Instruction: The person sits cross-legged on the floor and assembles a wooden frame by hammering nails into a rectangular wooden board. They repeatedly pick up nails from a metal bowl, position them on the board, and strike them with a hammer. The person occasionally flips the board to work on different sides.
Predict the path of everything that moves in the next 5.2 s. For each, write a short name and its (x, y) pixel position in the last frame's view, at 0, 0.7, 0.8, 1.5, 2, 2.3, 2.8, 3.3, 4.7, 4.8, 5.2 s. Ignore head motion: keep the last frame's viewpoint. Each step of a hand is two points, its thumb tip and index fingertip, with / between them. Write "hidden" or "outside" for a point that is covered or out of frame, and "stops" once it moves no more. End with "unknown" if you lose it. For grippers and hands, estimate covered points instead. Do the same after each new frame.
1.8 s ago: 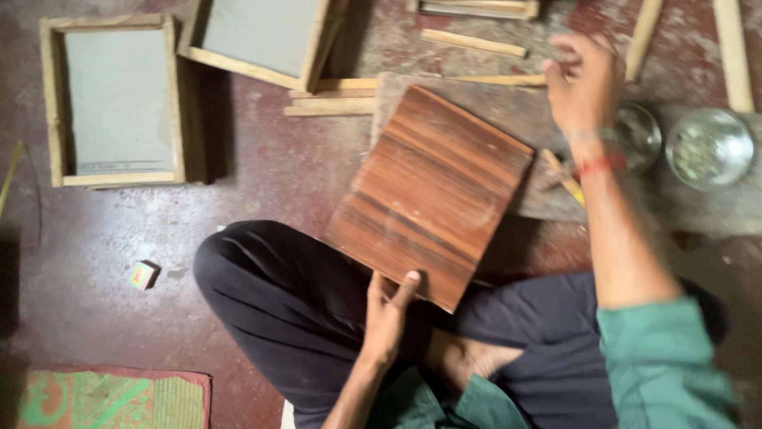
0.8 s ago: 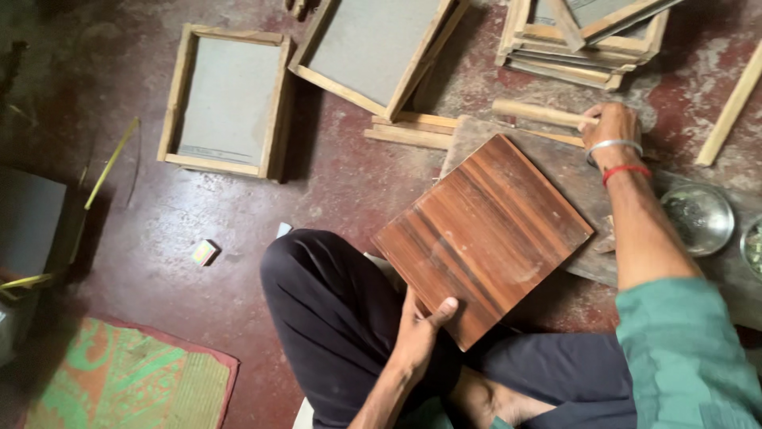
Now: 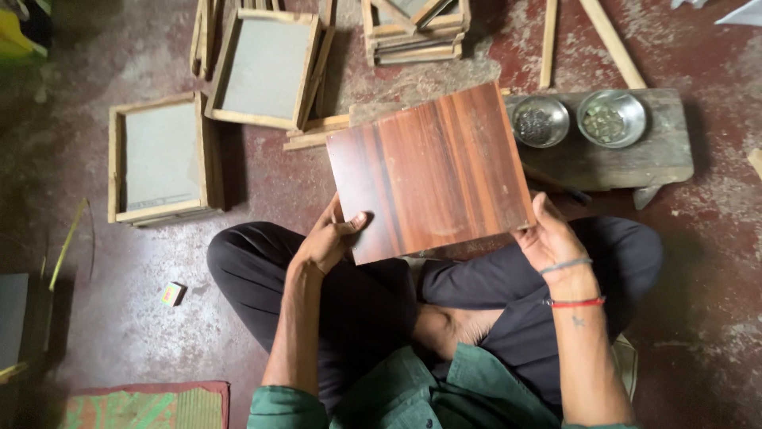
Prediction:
reddish-brown wooden board: (431, 174) (424, 166) (418, 157) (414, 135) (439, 100) (438, 114) (431, 117) (429, 121) (400, 139) (401, 138) (382, 137)
short pale wooden strip: hidden hidden (507, 157) (493, 143) (470, 102) (455, 107) (432, 98) (432, 105) (457, 135) (460, 142) (450, 150)
left hand: (365, 218)/(357, 181) (347, 168)/(349, 167) (343, 158)/(345, 158) (350, 127)/(346, 126) (418, 69)/(398, 5) (392, 59)/(413, 43) (364, 90)/(382, 68) (367, 94)/(387, 77) (456, 70)/(459, 69) (458, 74)/(468, 67) (423, 161)/(435, 109)
right hand: (539, 199)/(527, 191) (507, 232)/(504, 214) (498, 219)/(495, 203) (475, 189)/(477, 182) (480, 168)/(498, 143) (492, 160)/(504, 122) (493, 126)/(489, 108) (495, 136)/(488, 119) (451, 185)/(459, 175) (454, 183)/(461, 174) (436, 188)/(441, 183)

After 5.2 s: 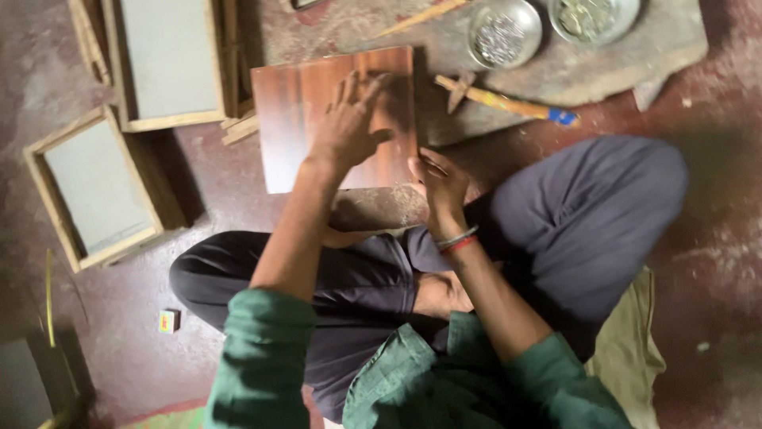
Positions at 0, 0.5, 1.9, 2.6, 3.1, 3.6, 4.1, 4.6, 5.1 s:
reddish-brown wooden board: (336, 119) (335, 124) (336, 132) (346, 123) (350, 120) (350, 123) (359, 120) (358, 121) (352, 113)
short pale wooden strip: (418, 113) (414, 119) (415, 136) (421, 115) hidden hidden hidden hidden hidden
left hand: (391, 134)/(385, 68) (392, 149)/(397, 80) (391, 152)/(399, 83) (404, 128)/(402, 63) (405, 133)/(404, 64) (406, 133)/(405, 63) (373, 162)/(352, 153) (416, 188)/(410, 195) (398, 180)/(391, 173)
right hand: (414, 160)/(419, 150) (415, 173)/(405, 164) (421, 183)/(408, 178) (431, 163)/(427, 162) (428, 168)/(432, 147) (430, 169)/(433, 153) (435, 177)/(439, 162) (429, 183)/(433, 170) (411, 181)/(413, 182)

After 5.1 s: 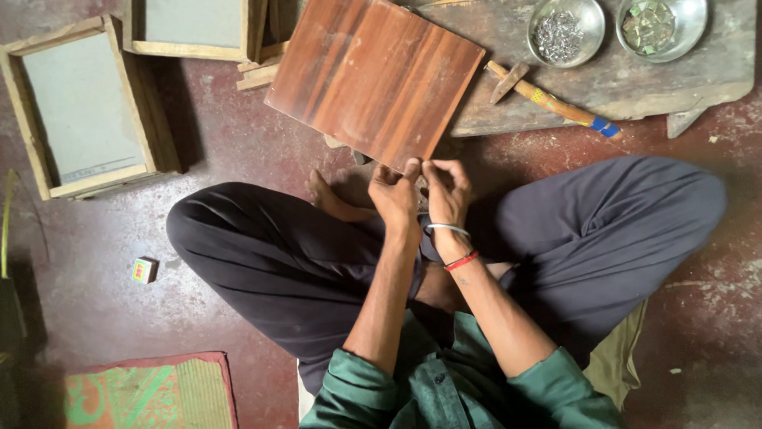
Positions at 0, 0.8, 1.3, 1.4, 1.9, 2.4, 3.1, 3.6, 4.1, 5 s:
reddish-brown wooden board: (375, 81) (385, 43) (394, 46) (395, 44) (391, 49) (394, 47) (395, 52) stops
left hand: (415, 161)/(407, 152) (360, 112)/(354, 102) (351, 100)/(321, 60) (349, 97)/(319, 59) (344, 106)/(317, 68) (349, 111)/(323, 70) (347, 108)/(322, 68) (344, 108)/(322, 67) stops
right hand: (427, 164)/(428, 165) (463, 88)/(458, 56) (464, 88)/(456, 61) (467, 88)/(457, 61) (469, 84)/(455, 61) (469, 81)/(453, 58) (478, 73)/(459, 57) (475, 82)/(459, 65) (475, 83)/(456, 65) (461, 90)/(456, 72)

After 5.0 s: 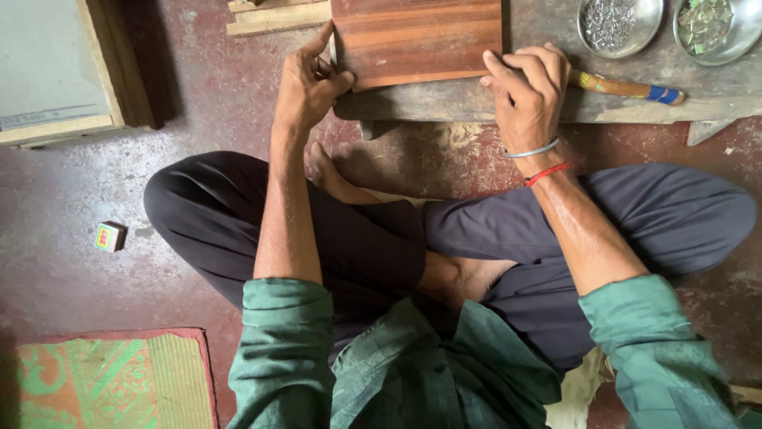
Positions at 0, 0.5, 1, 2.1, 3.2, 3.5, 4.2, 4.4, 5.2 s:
short pale wooden strip: hidden hidden (421, 76) (425, 90) (427, 92) (421, 88) (427, 90) (440, 93) (454, 112)
left hand: (343, 78)/(324, 25) (359, 71)/(329, 23) (351, 49)/(326, 16) (348, 67)/(326, 33) (353, 72)/(329, 31) (349, 65)/(329, 31) (351, 75)/(329, 36) stops
right hand: (483, 79)/(483, 59) (463, 99)/(460, 77) (447, 99)/(455, 64) (508, 76)/(504, 43) (512, 74)/(508, 52) (464, 97)/(459, 77) (452, 91)/(448, 76) (460, 106)/(456, 88) (431, 118)/(436, 123)

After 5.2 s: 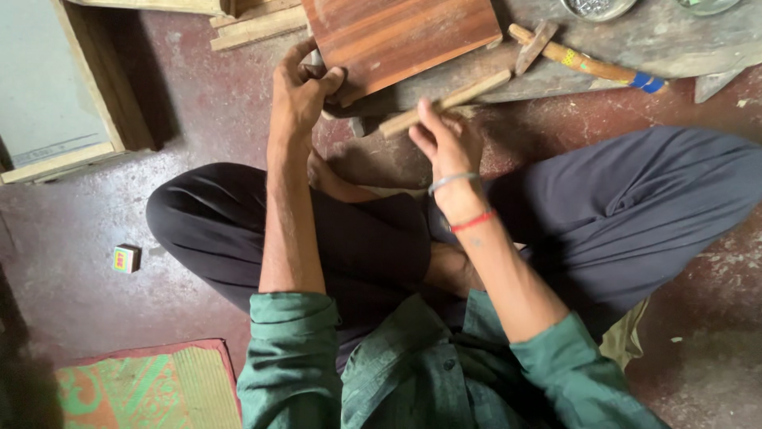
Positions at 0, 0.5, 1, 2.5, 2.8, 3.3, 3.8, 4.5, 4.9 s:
short pale wooden strip: (445, 102) (429, 74) (422, 77) (418, 73) (416, 72) (414, 74) hidden hidden hidden
left hand: (336, 73)/(313, 41) (338, 67)/(312, 34) (346, 73)/(315, 37) (346, 82)/(308, 27) (339, 80)/(303, 26) (338, 89)/(306, 35) (336, 90)/(304, 36) (416, 88)/(440, 31) (420, 91)/(439, 34)
right hand: (422, 111)/(428, 116) (399, 82)/(409, 88) (399, 77)/(406, 83) (479, 60)/(475, 22) (480, 59)/(474, 23) (476, 58)/(472, 23) (474, 59)/(471, 30) (489, 57)/(474, 33) (491, 53)/(480, 28)

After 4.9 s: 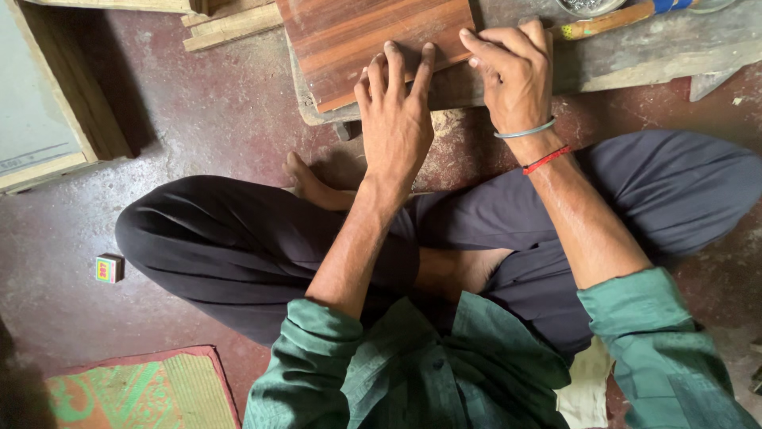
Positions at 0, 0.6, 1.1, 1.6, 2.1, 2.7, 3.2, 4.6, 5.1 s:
reddish-brown wooden board: (375, 36) (374, 37) (372, 23) (369, 31) (368, 21) (372, 14) (366, 24) (364, 27) (366, 19)
hammer with blue-taped wooden handle: (611, 20) (611, 20) (611, 20) (611, 20) (611, 20) (611, 20) (611, 20) (611, 20) (586, 32)
small metal nail: hidden hidden hidden hidden hidden (578, 6) (459, 54) (442, 62) (446, 60)
left hand: (406, 100)/(423, 42) (407, 98)/(422, 43) (407, 107)/(434, 44) (409, 110)/(427, 50) (408, 111)/(427, 51) (424, 74)/(430, 54) (422, 69)/(434, 50) (432, 54)/(440, 57) (438, 61)/(443, 64)
right hand: (478, 59)/(465, 35) (479, 59)/(465, 35) (513, 43)/(505, 19) (571, 6)/outside outside outside (469, 48)/(465, 39) (502, 47)/(503, 28) (546, 64)/(549, 33)

